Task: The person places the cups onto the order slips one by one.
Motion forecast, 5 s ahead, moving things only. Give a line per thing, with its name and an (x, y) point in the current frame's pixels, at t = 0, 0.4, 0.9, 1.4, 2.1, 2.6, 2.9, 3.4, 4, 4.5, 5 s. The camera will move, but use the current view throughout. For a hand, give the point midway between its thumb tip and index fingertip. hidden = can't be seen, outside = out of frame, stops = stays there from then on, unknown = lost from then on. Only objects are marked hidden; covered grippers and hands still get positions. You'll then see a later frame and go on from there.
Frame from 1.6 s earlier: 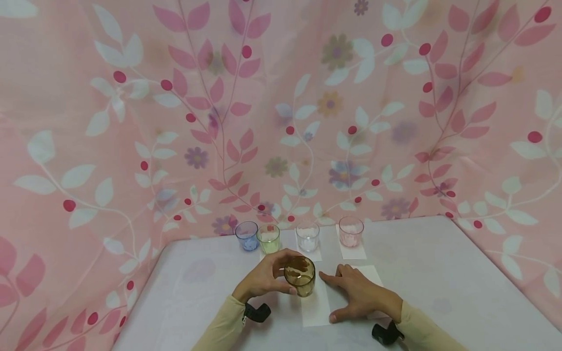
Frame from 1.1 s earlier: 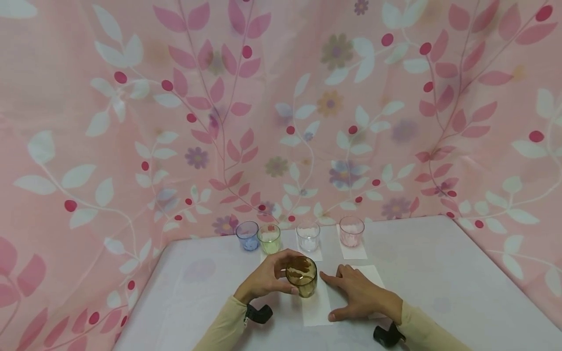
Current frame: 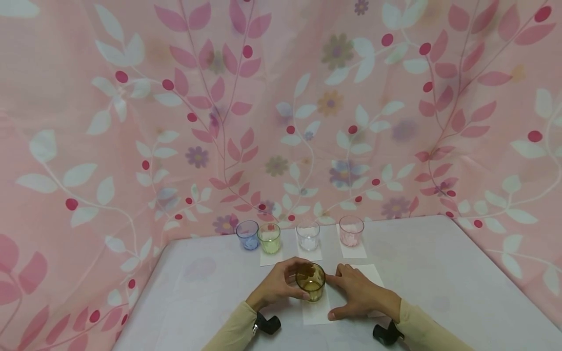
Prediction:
left hand: (310, 281) (312, 281) (312, 282) (311, 284) (275, 242) (245, 227) (236, 227) (238, 234) (244, 234) stops
right hand: (323, 298) (323, 298) (324, 299) (324, 296) (363, 269) (382, 272) (384, 276) (382, 282) (380, 284) stops

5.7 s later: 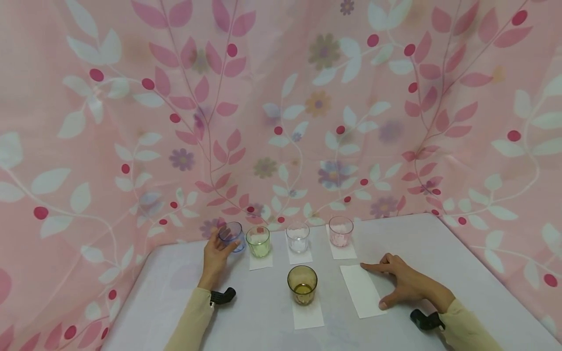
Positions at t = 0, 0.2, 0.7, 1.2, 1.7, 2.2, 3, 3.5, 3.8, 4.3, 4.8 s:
blue glass cup: (232, 237) (226, 234) (232, 225) (262, 226) (299, 245) (320, 251) (354, 262) (359, 268) (361, 271) (363, 276) (365, 278)
left hand: (228, 235) (221, 233) (228, 224) (258, 227) (294, 243) (317, 248) (352, 260) (357, 265) (360, 269) (362, 276) (365, 278)

